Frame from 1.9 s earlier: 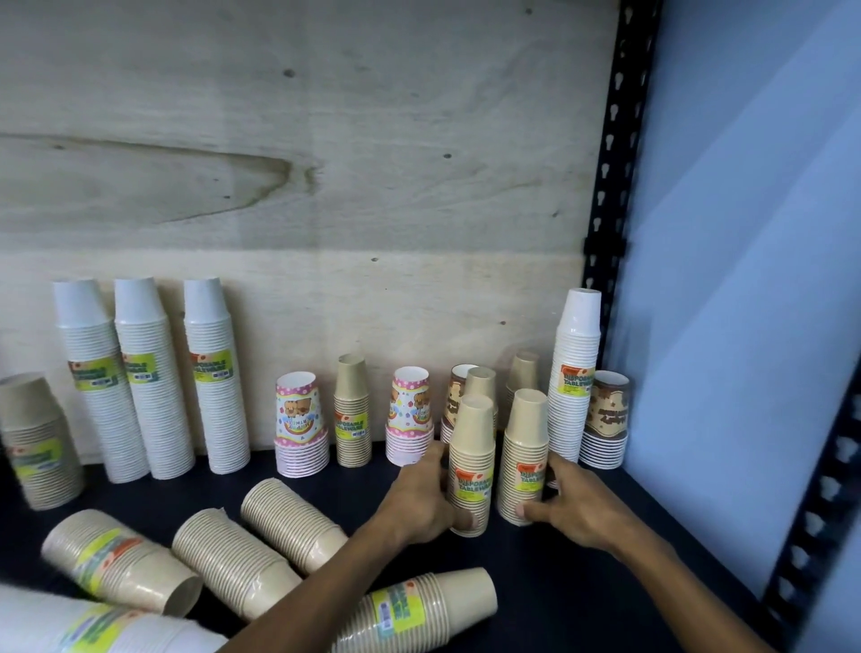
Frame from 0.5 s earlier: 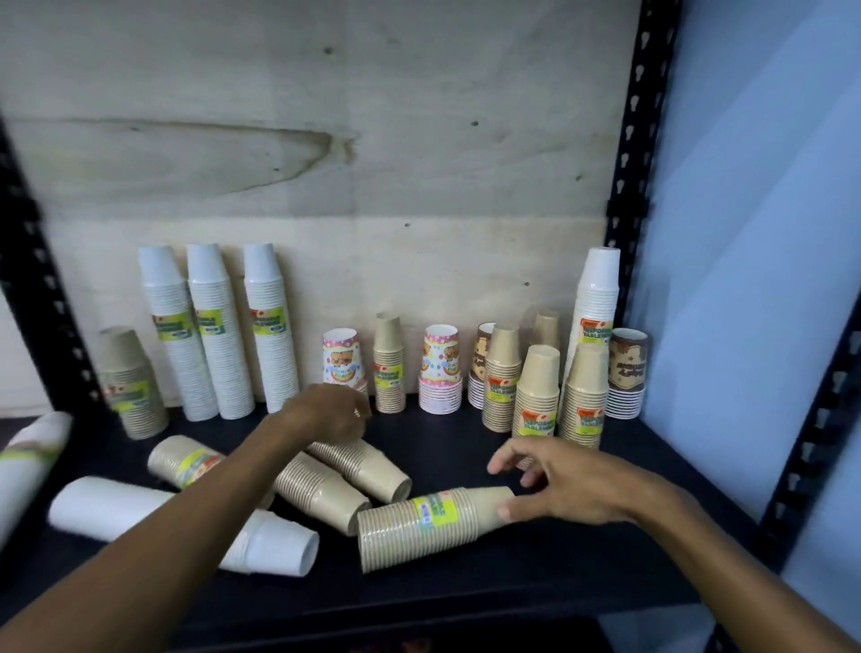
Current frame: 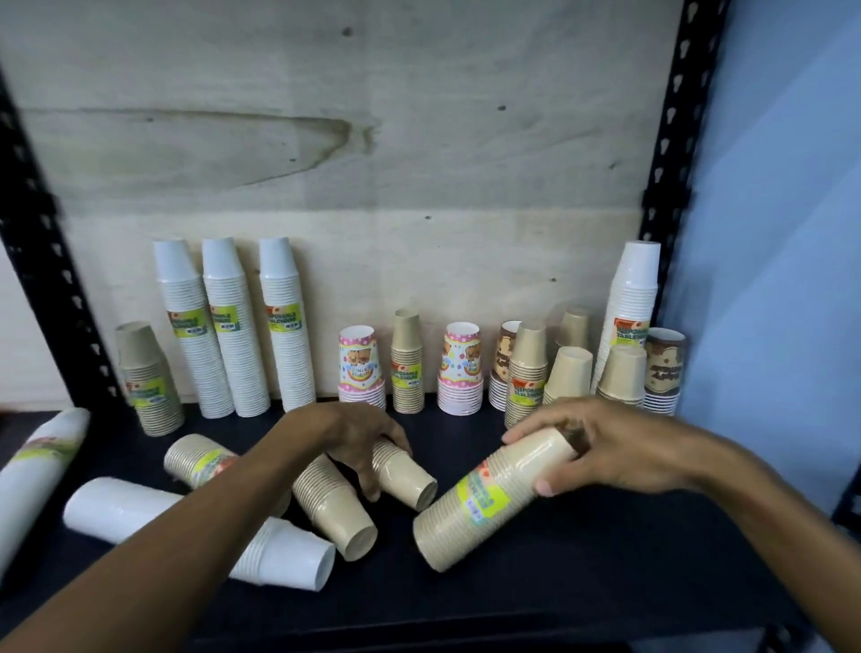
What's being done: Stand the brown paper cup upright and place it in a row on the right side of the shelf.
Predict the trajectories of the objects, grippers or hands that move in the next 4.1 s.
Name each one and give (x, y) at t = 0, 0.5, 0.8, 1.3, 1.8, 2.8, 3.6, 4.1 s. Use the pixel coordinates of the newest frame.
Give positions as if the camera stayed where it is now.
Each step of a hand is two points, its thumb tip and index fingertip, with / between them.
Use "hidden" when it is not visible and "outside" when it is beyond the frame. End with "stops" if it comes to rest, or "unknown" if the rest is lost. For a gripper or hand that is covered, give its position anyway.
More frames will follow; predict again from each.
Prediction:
brown paper cup stack: (492, 495) (488, 416) (495, 406) (495, 405) (496, 400) (478, 413) stops
brown paper cup stack: (397, 471) (406, 408) (401, 396) (395, 391) (432, 390) (439, 415) (403, 391) (403, 391)
brown paper cup stack: (334, 506) (334, 506) (334, 506) (334, 506) (334, 506) (334, 506) (338, 457) (381, 426)
brown paper cup stack: (206, 463) (206, 463) (206, 463) (206, 463) (206, 463) (206, 463) (241, 468) (288, 403)
left hand: (377, 495)/(410, 452) (415, 423)/(426, 382) (399, 402)/(418, 382) (424, 410)/(389, 324) (446, 412)/(439, 335) (313, 415)/(297, 385) (263, 427)/(229, 406) (329, 385)/(318, 344)
right hand: (537, 493)/(505, 444) (490, 378)/(469, 344) (496, 379)/(470, 351) (488, 373)/(468, 344) (492, 370)/(472, 348) (427, 358)/(431, 351) (342, 469)/(363, 436) (383, 381)/(402, 382)

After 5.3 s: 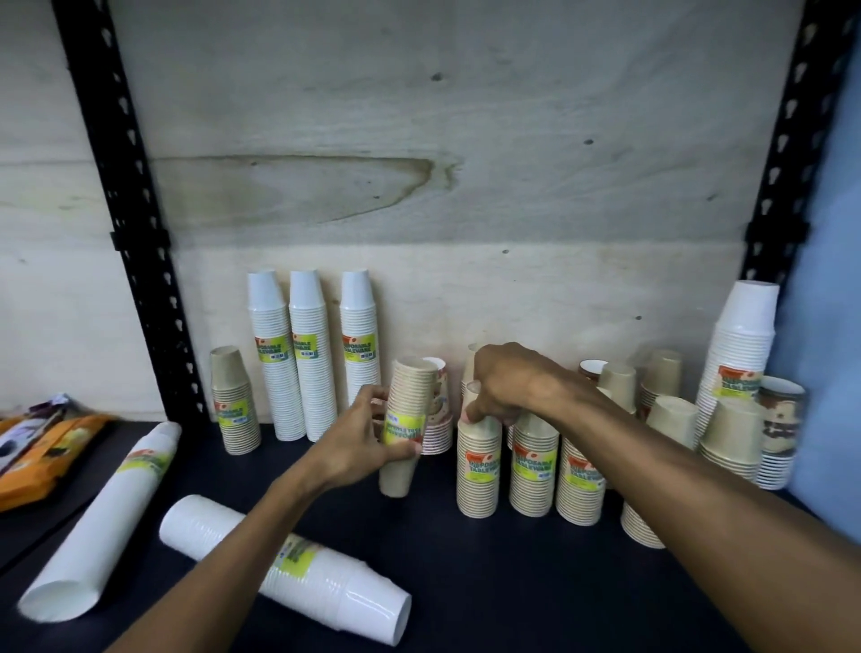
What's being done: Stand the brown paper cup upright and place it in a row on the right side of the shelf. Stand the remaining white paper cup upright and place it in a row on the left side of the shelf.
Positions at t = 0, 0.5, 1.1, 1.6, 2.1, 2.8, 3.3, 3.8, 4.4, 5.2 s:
brown paper cup stack: (405, 425) (343, 414) (386, 427) (419, 445) (435, 445) stops
white paper cup stack: (293, 568) (293, 568) (293, 568) (293, 568) (293, 568) (293, 568) (293, 568) (259, 556) (229, 466) (279, 409)
white paper cup stack: (105, 521) (105, 521) (105, 521) (105, 521) (105, 521) (105, 521) (105, 521) (82, 519) (45, 430) (150, 400)
left hand: (422, 451)/(398, 394) (333, 457)/(333, 378) (389, 433)/(367, 349) (431, 456)/(428, 376) (446, 467)/(434, 376) (353, 467)/(340, 385) (220, 476)/(208, 414) (165, 474)/(121, 467) (163, 410)/(129, 376) (241, 442)/(217, 388)
right hand: (466, 417)/(491, 406) (468, 414)/(489, 395) (467, 414)/(487, 396) (468, 417)/(489, 402) (480, 415)/(499, 399) (441, 391)/(457, 353) (305, 498)/(333, 465) (271, 609)/(325, 555) (286, 462)/(292, 393) (288, 377)/(304, 293)

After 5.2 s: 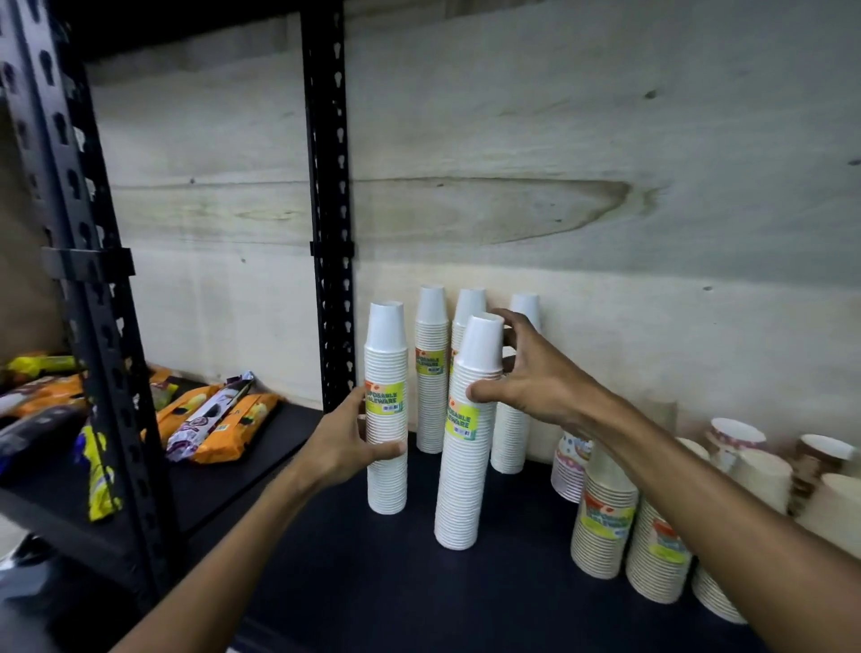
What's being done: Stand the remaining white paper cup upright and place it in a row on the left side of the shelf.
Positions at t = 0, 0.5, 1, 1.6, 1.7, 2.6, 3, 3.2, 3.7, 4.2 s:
white paper cup stack: (468, 431) (462, 430) (456, 420) (457, 397) (457, 396) (455, 389) stops
white paper cup stack: (386, 408) (388, 407) (395, 400) (414, 387) (416, 386) stops
left hand: (404, 450)/(386, 392) (397, 488)/(385, 429) (404, 481)/(390, 433) (421, 465)/(418, 421) (423, 464)/(419, 419) (424, 457)/(413, 414) (426, 454)/(412, 411) (425, 453)/(413, 411) (421, 459)/(405, 413) (423, 461)/(407, 423)
right hand: (468, 397)/(485, 313) (435, 493)/(452, 436) (437, 493)/(463, 452) (442, 460)/(467, 432) (441, 458)/(467, 430) (441, 456)/(464, 424) (444, 455)/(467, 423) (443, 454)/(468, 422) (441, 463)/(477, 435) (444, 458)/(466, 443)

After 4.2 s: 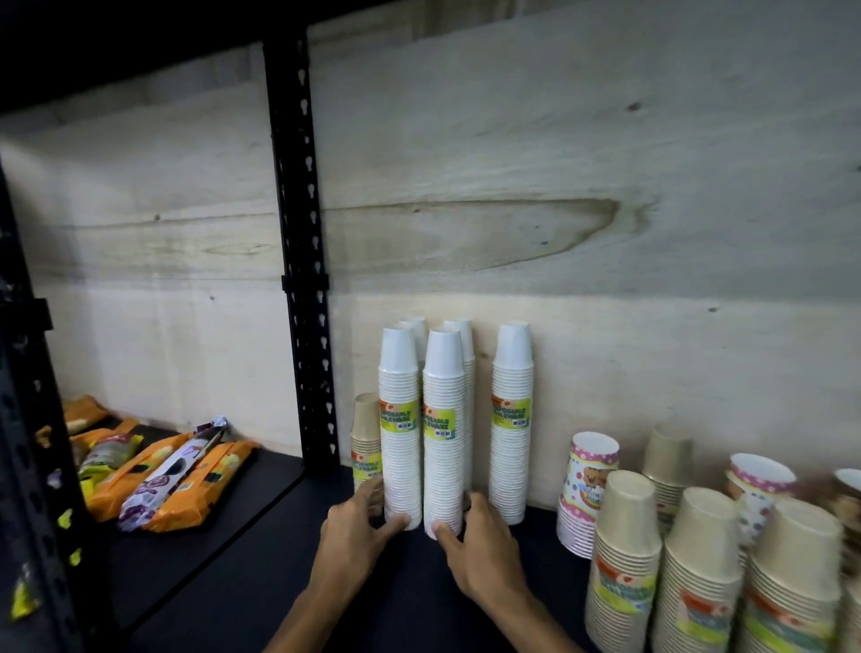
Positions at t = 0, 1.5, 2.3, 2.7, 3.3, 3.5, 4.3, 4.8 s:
brown paper cup stack: (366, 442) (348, 470) (528, 608) outside outside outside stops
left hand: (411, 518)/(392, 473) (366, 525)/(342, 481) (434, 619)/(412, 564) (439, 614)/(417, 560) (440, 616)/(418, 561) (440, 615)/(418, 562) (441, 617)/(421, 564) (454, 587)/(442, 548)
right hand: (435, 514)/(459, 492) (441, 535)/(459, 537) (501, 626)/(530, 557) outside outside outside outside outside

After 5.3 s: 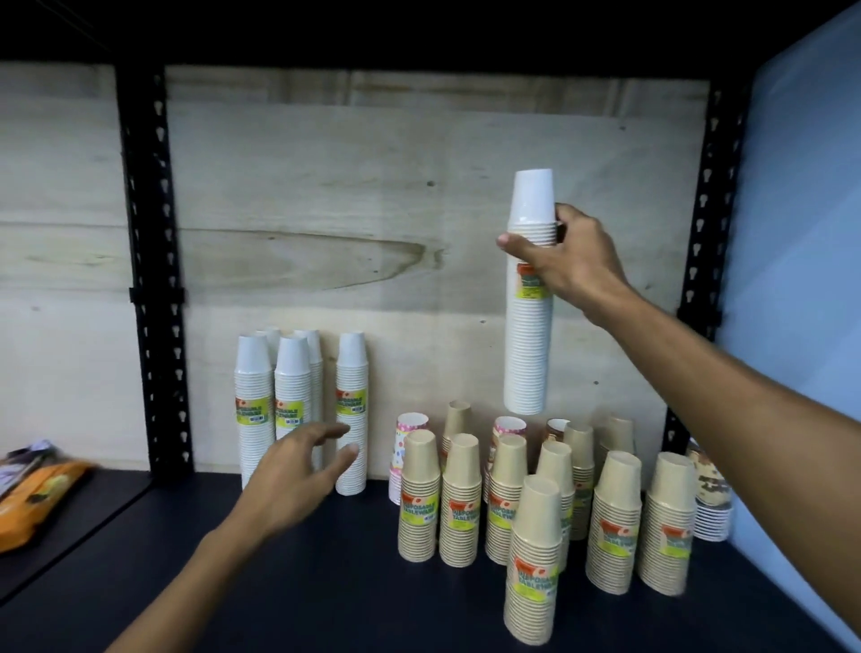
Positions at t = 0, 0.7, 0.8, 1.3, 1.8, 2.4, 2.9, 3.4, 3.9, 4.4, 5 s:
white paper cup stack: (530, 292) (372, 370) (354, 392) (255, 450) (237, 442) (238, 437) stops
white paper cup stack: (351, 408) (351, 408) (351, 408) (351, 408) (353, 407) (355, 412) (333, 436) (297, 441) (285, 439) stops
left hand: (355, 444)/(349, 423) (392, 423)/(365, 375) (373, 441)/(346, 395) (276, 491)/(258, 454) (255, 503)/(239, 451) (256, 520)/(238, 472) (252, 541)/(236, 480) (244, 537)/(236, 483) (235, 536)/(233, 482) (223, 532)/(222, 469) (246, 532)/(270, 466)
right hand: (496, 235)/(526, 231) (342, 304)/(393, 298) (325, 330)/(374, 320) (300, 438)/(312, 438) (338, 471)/(370, 452) (336, 472)/(360, 454) (313, 510)/(341, 480) (276, 526)/(310, 482) (267, 529)/(300, 486) (265, 528)/(319, 464) (262, 530)/(303, 451)

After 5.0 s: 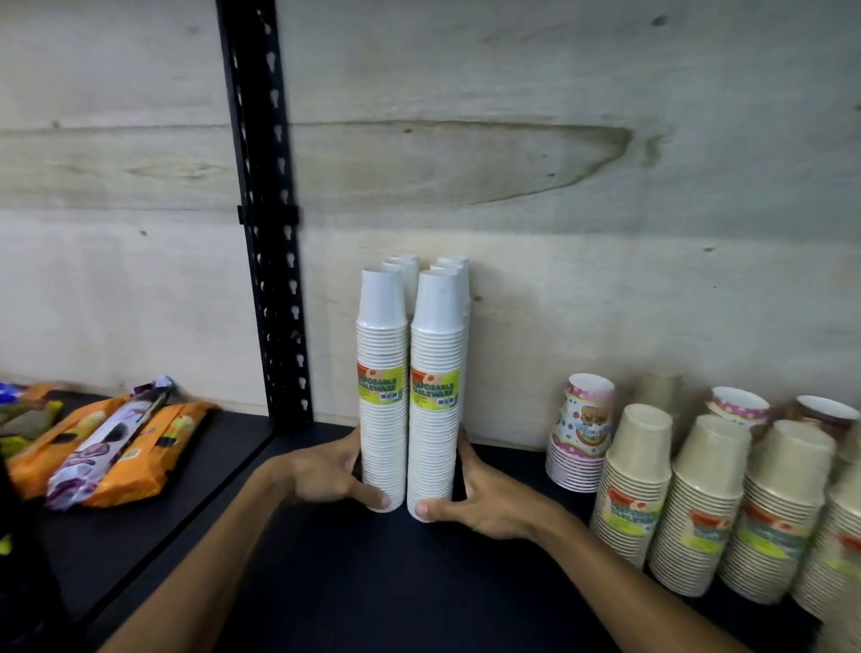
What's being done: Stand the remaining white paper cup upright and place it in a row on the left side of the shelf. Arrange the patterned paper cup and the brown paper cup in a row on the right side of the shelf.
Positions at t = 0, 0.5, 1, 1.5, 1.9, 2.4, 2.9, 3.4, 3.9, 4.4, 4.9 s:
pink patterned paper cup stack: (580, 432) (580, 432) (580, 432) (580, 432) (580, 432) (579, 421) (579, 406) (610, 344) (496, 449) (355, 557) (352, 568)
pink patterned paper cup stack: (737, 408) (737, 408) (737, 408) (737, 408) (737, 408) (741, 426) (751, 407) (846, 296) (661, 417) (489, 562) (483, 580)
left hand: (392, 508)/(406, 427) (388, 512)/(404, 432) (381, 542)/(331, 437) (466, 518)/(454, 489) (579, 380)/(555, 365) (633, 389)/(615, 363) (610, 386)/(599, 346) (624, 314)/(600, 258) (503, 405)/(488, 333) (363, 515)/(362, 441) (356, 510)/(352, 422)
right hand: (415, 511)/(446, 412) (406, 515)/(445, 410) (430, 535)/(481, 455) (552, 494)/(557, 441) (704, 374)/(698, 346) (742, 411)/(744, 398) (749, 393)/(743, 364) (836, 250)/(837, 211) (629, 348)/(626, 307) (464, 498)/(469, 449) (476, 511)/(470, 449)

